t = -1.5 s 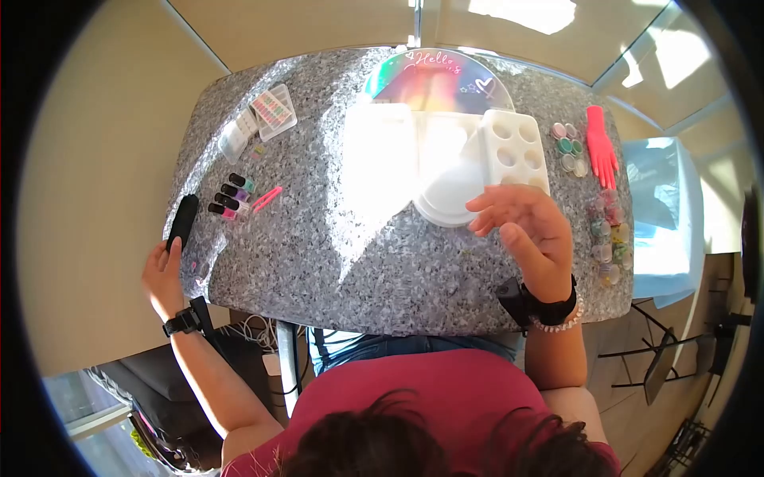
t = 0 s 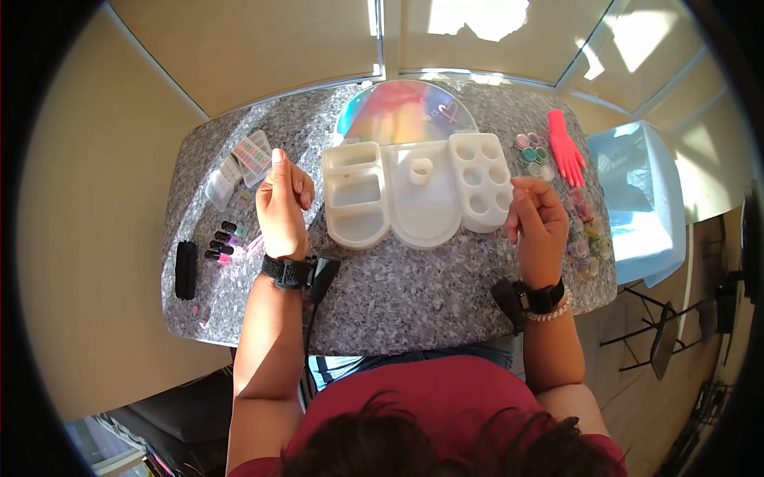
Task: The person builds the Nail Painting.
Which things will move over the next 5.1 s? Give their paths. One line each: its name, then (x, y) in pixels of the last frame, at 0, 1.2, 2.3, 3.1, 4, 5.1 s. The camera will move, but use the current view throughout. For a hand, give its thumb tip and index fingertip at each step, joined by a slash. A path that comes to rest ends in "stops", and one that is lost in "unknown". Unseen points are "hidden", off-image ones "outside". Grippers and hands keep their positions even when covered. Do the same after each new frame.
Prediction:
pink glitter pot: (522, 141) (522, 141) hidden hidden (524, 142) (469, 155)
left hand: (272, 148)/(291, 187) (282, 154)/(298, 195) (320, 107)/(319, 112) (334, 124)/(336, 112) (336, 161)/(333, 157) (338, 166)/(342, 152)
right hand: (518, 190)/(511, 178) (548, 140)/(549, 163) (504, 86)/(483, 106) (497, 115)/(496, 112) (532, 145)/(533, 135) (479, 155)/(479, 146)

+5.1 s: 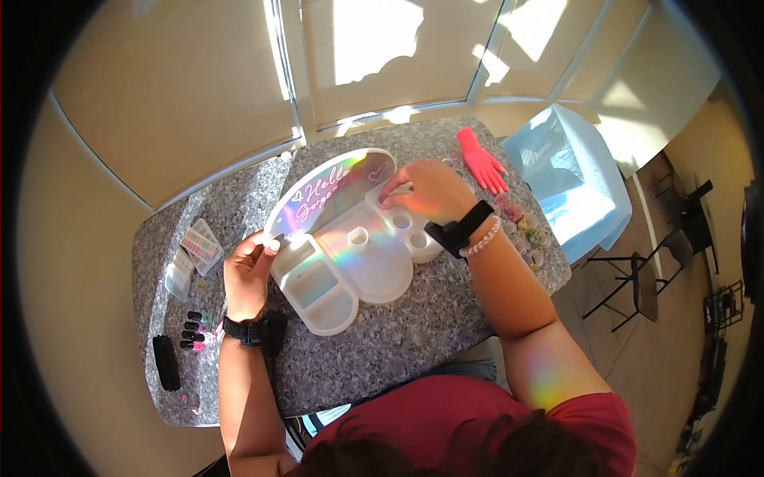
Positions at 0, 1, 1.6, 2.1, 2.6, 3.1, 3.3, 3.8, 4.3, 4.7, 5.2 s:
teal blue glitter pot: hidden hidden (447, 176) (404, 212) (402, 219) stops
green glitter pot: hidden hidden (454, 171) (450, 171) (445, 171) (439, 170) (419, 201) stops
silver glitter pot: (454, 193) (454, 193) (454, 193) (454, 193) (454, 193) (454, 193) (455, 192) (455, 190) (424, 238) stops
white glitter pot: (467, 191) (467, 191) (467, 191) (467, 191) (467, 191) (467, 191) (467, 191) (467, 191) (467, 191) (461, 199) (451, 212)
right hand: (395, 198)/(393, 189) (405, 190)/(404, 175) (444, 181)/(442, 163) (407, 219)/(404, 204) (427, 185)/(432, 171) (439, 176)/(438, 165) (423, 210)/(419, 193) (459, 191)/(455, 176) (426, 242)/(427, 230) (438, 226)/(435, 211) (454, 213)/(456, 203)

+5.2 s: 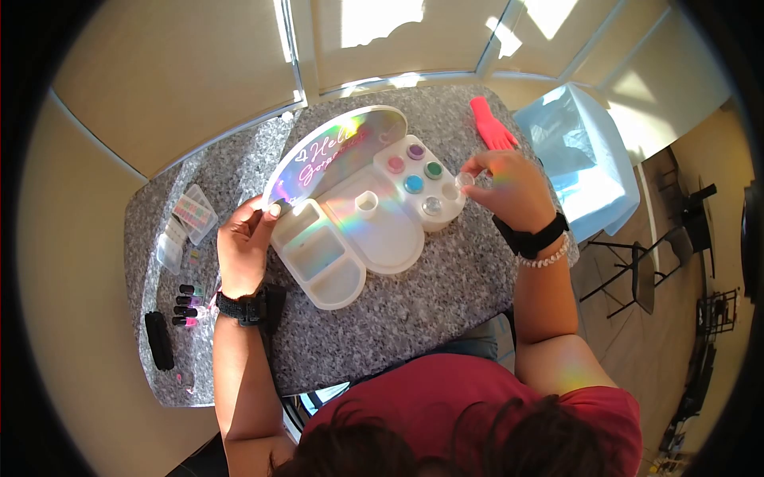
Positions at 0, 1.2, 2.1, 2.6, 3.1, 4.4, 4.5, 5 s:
white nail organizer case with holographic lid: (361, 200) (360, 201) (364, 192) (356, 187) (354, 186) stops
white glitter pot: (466, 181) (452, 189) (445, 220) (445, 220) (445, 220) hidden hidden hidden
pink nail polish bottle: (185, 310) (185, 310) (185, 310) (185, 310) (185, 310) (206, 267) (242, 243) (271, 241)
left hand: (275, 207)/(275, 193) (275, 207)/(274, 191) (268, 205)/(254, 180) (271, 203)/(254, 179) (244, 204)/(235, 183) (198, 271)/(184, 258) (238, 248)/(226, 231) (272, 243)/(263, 227)
right hand: (470, 182)/(472, 172) (455, 195)/(458, 180) (456, 199)/(465, 185) (434, 184)/(441, 172) (446, 137)/(421, 124) (422, 182)/(408, 188) (422, 184)/(407, 190) (420, 187)/(407, 194)

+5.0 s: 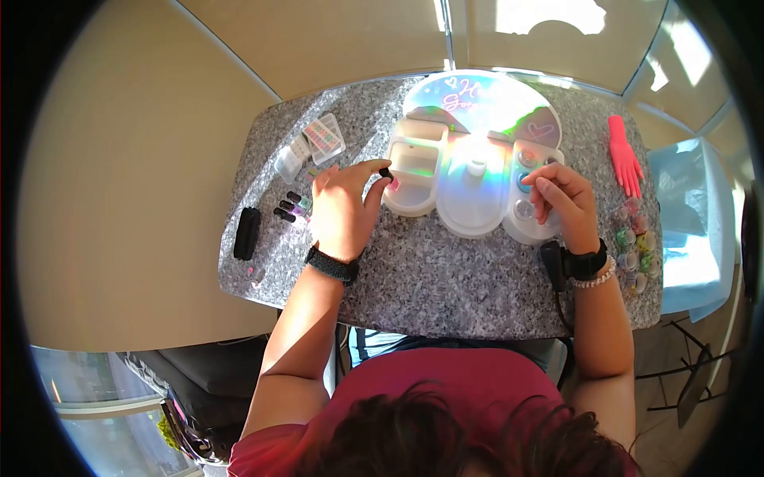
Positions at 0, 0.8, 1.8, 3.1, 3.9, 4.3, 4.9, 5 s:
hot pink nail polish bottle: (286, 216) (279, 223) (402, 185) stops
purple nail polish bottle: (292, 209) (292, 209) (292, 209) (293, 208) (421, 193) (415, 185) stops
mint green nail polish bottle: (298, 200) (298, 200) (298, 200) (298, 200) (298, 200) (298, 200) (329, 186) (378, 194)
left hand: (389, 180)/(385, 163) (278, 209)/(274, 200) (404, 186)/(407, 173) (282, 196)/(279, 193) (416, 188)/(421, 178) (396, 174)/(392, 143) (324, 188)/(323, 177) (371, 193)/(373, 182)
right hand: (540, 177)/(527, 180) (551, 187)/(531, 186) (523, 200)/(506, 204) unknown

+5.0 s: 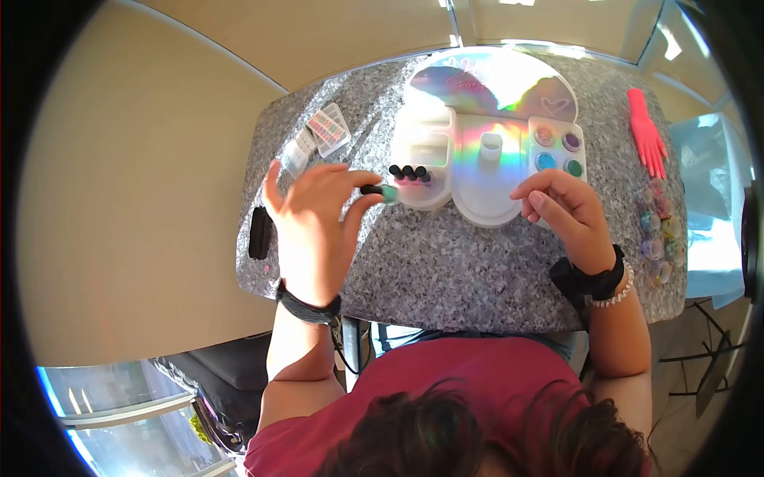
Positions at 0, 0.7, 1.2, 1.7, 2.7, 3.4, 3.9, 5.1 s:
mint green nail polish bottle: (381, 192) (437, 180) (445, 181) stops
pale clear nail polish bottle: (302, 214) (302, 214) (302, 214) (302, 214) (409, 190) (426, 198) stops
pink nail tool sticks: (331, 209) (331, 209) (331, 209) (331, 209) hidden (403, 216) (434, 200) (461, 203)
left hand: (374, 191)/(375, 179) (426, 179)/(435, 168) (421, 188)/(428, 142) (311, 198)/(284, 184) (408, 192)/(394, 180) (393, 223)/(386, 215) (397, 205)/(385, 193) (573, 268)/(569, 276)
right hand: (533, 194)/(518, 194) (533, 196)/(519, 197) (532, 197)/(518, 197) (533, 197)/(516, 199) (530, 204)/(516, 203) (489, 221)/(485, 204) (451, 195)/(452, 186) (686, 251)/(691, 254)

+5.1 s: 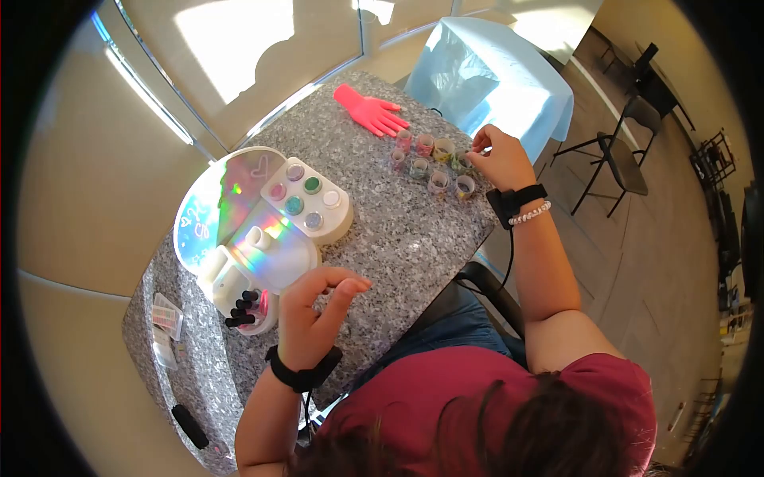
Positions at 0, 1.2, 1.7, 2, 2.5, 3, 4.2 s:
clear jar of pale green nail foil: (462, 160) (333, 265) (343, 276) (344, 279) (344, 281) (345, 286) (341, 263)
clear jar of gold nail foil: (443, 150) (443, 150) (443, 150) (443, 150) (443, 150) (443, 150) (375, 204)
left hand: (345, 279)/(355, 284) (345, 278)/(344, 253) (358, 288)/(357, 270) (359, 291)/(359, 274) (359, 290)/(358, 271) (360, 294)/(361, 278) (340, 275)/(341, 250)
right hand: (470, 150)/(477, 146) (345, 271)/(338, 270) (357, 274)/(347, 270) (361, 276)/(352, 272) (356, 274)/(353, 273) (362, 279)/(353, 276) (386, 206)/(372, 186)

